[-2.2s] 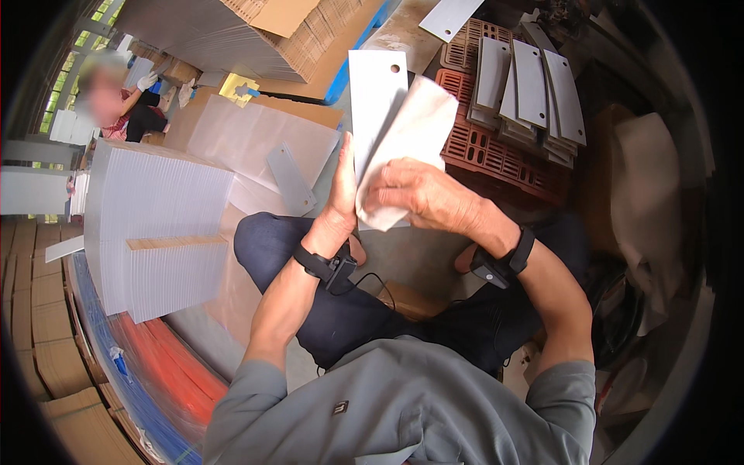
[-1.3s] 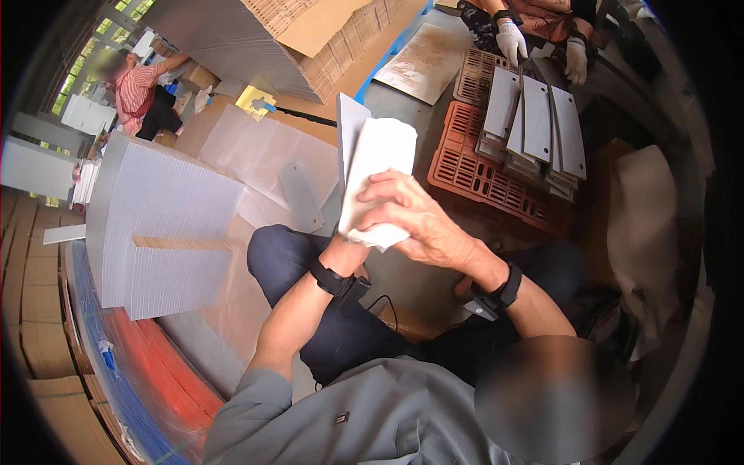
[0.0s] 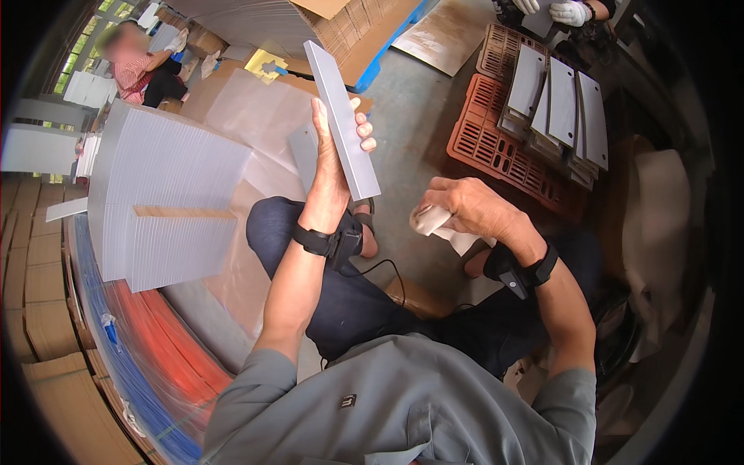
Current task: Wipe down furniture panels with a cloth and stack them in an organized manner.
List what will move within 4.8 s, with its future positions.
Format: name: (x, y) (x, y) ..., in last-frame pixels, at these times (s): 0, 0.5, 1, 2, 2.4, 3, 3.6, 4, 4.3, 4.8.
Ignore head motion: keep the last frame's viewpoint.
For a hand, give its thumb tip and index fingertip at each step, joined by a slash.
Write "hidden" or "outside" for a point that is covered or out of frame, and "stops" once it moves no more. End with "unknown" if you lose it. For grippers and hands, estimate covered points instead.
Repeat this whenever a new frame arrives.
white wiping cloth: (442, 224) (443, 149) (440, 187) (421, 186) (425, 188) (434, 89) (486, 87) (438, 241) (466, 232) (459, 231)
gray panel with two holes: (343, 120) (358, 114) (312, 107) (332, 110) (333, 112) (423, 162) (426, 165) (361, 140) (319, 179) (309, 163)
left hand: (314, 103)/(363, 103) (341, 101)/(344, 101) (291, 104)/(289, 98) (292, 111)/(322, 93) (299, 118)/(333, 96) (404, 156)/(402, 166) (400, 151)/(403, 171) (334, 133)/(356, 133) (301, 172)/(305, 176) (315, 142)/(305, 143)
right hand: (441, 224)/(428, 209) (436, 129)/(429, 116) (439, 168)/(431, 155) (409, 161)/(402, 149) (412, 160)/(407, 159) (458, 96)/(452, 71) (483, 88)/(487, 59) (437, 241)/(423, 239) (469, 232)/(457, 227) (458, 231)/(447, 222)

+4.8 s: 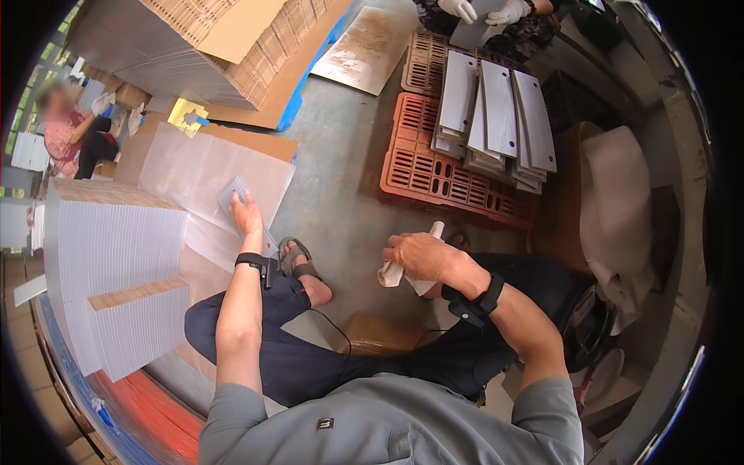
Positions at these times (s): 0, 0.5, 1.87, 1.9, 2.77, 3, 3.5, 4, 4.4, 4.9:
white wiping cloth: (409, 267) (434, 250) (441, 143) (436, 144) (415, 165) (364, 269) (446, 142) (441, 156) (427, 136) (366, 203)
gray panel with two holes: (458, 91) (473, 93) (419, 257) (414, 258) (386, 296) (389, 295) (415, 320) (386, 300) (413, 308) (377, 288)
left hand: (248, 192)/(239, 194) (442, 119)/(430, 121) (323, 250)/(321, 237) (324, 250)/(321, 237) (359, 242)/(355, 219) (356, 242)/(349, 218) (363, 272)/(357, 242) (346, 257)/(339, 231) (363, 270)/(358, 242) (325, 230)/(336, 212)
right hand: (408, 268)/(395, 261) (435, 250)/(423, 238) (451, 116)/(434, 111) (447, 116)/(431, 110) (401, 154)/(404, 136) (362, 267)/(333, 243) (448, 107)/(447, 98) (443, 127)/(448, 102) (420, 124)/(425, 99) (355, 201)/(352, 182)

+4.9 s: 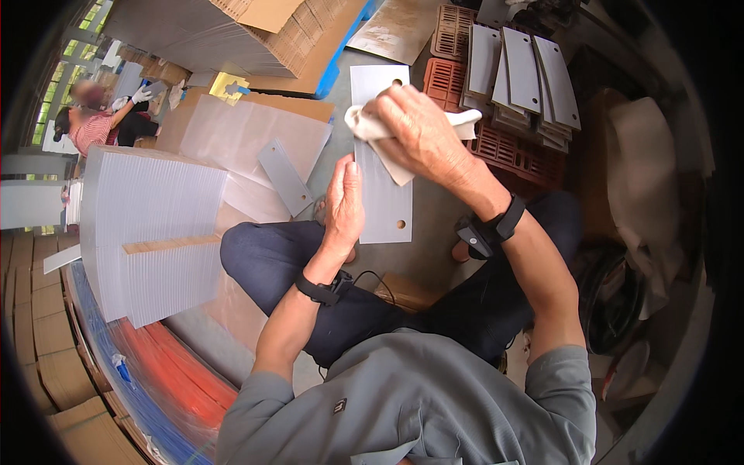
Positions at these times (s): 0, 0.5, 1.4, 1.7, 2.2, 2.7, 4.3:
white wiping cloth: (389, 134) (420, 202) (394, 177) (394, 178) (396, 167) (393, 205) (405, 167)
gray panel with two holes: (382, 157) (304, 131) (282, 123) (283, 123) (283, 127) (274, 130) (289, 132)
left hand: (353, 164)/(364, 153) (291, 152)/(304, 139) (307, 150)/(313, 137) (307, 151)/(314, 138) (307, 147)/(316, 135) (281, 145)/(294, 136) (285, 145)/(299, 133)
right hand: (380, 134)/(375, 114) (414, 188)/(403, 170) (376, 164)/(367, 146) (377, 169)/(368, 146) (376, 160)/(365, 141) (381, 190)/(366, 170) (410, 130)/(403, 126)

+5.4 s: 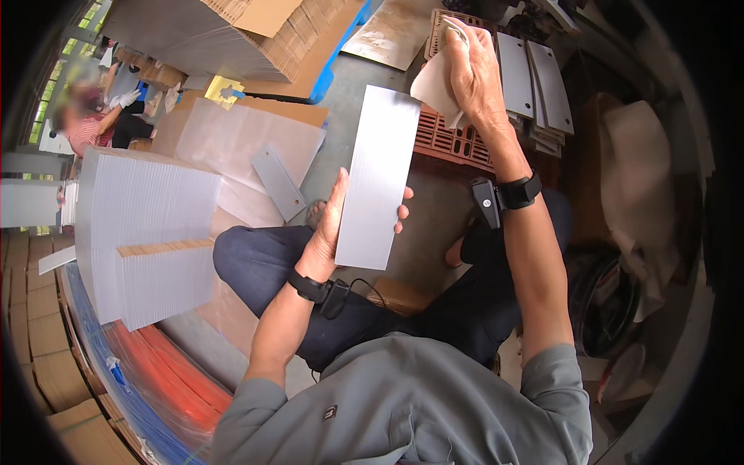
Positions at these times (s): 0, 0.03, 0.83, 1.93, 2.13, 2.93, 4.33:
white wiping cloth: (442, 72) (437, 72) (379, 203) (402, 202) (416, 206) (489, 190) (441, 93)
gray panel with two holes: (377, 178) (375, 177) (315, 157) (285, 179) (274, 177) stops
gray panel with two holes: (473, 62) (473, 62) (473, 62) (473, 62) (473, 62) (473, 61) (361, 130)
left hand: (338, 166)/(398, 173) (337, 166)/(397, 173) (288, 157)/(344, 145) (291, 176)/(259, 182) (359, 131)/(334, 122) (459, 82)/(438, 82) (313, 194)/(315, 181)
right hand: (447, 38)/(449, 23) (442, 40)/(444, 20) (337, 265)/(302, 258) (402, 188)/(381, 176) (398, 187)/(378, 173) (477, 167)/(466, 137) (454, 57)/(438, 62)

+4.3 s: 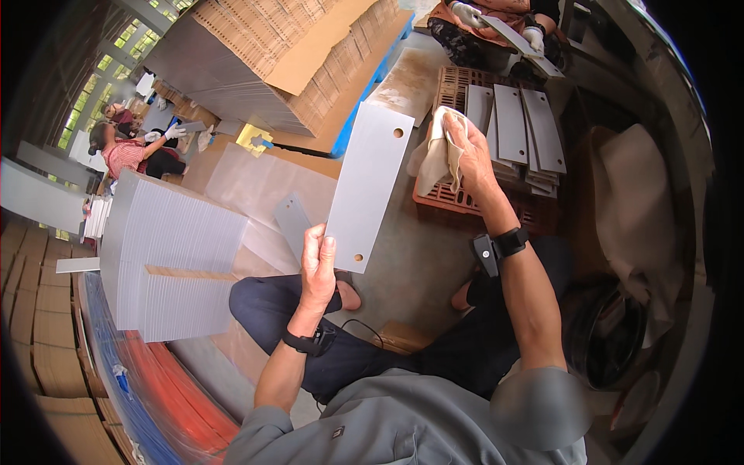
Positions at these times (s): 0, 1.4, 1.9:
white wiping cloth: (439, 151) (402, 207) (371, 267)
gray panel with two holes: (367, 186) (327, 217) (305, 202)
left hand: (328, 239)/(331, 229) (282, 193)/(331, 172) (265, 193)/(305, 171)
right hand: (448, 118)/(436, 123) (372, 188)/(379, 174) (356, 265)/(335, 237)

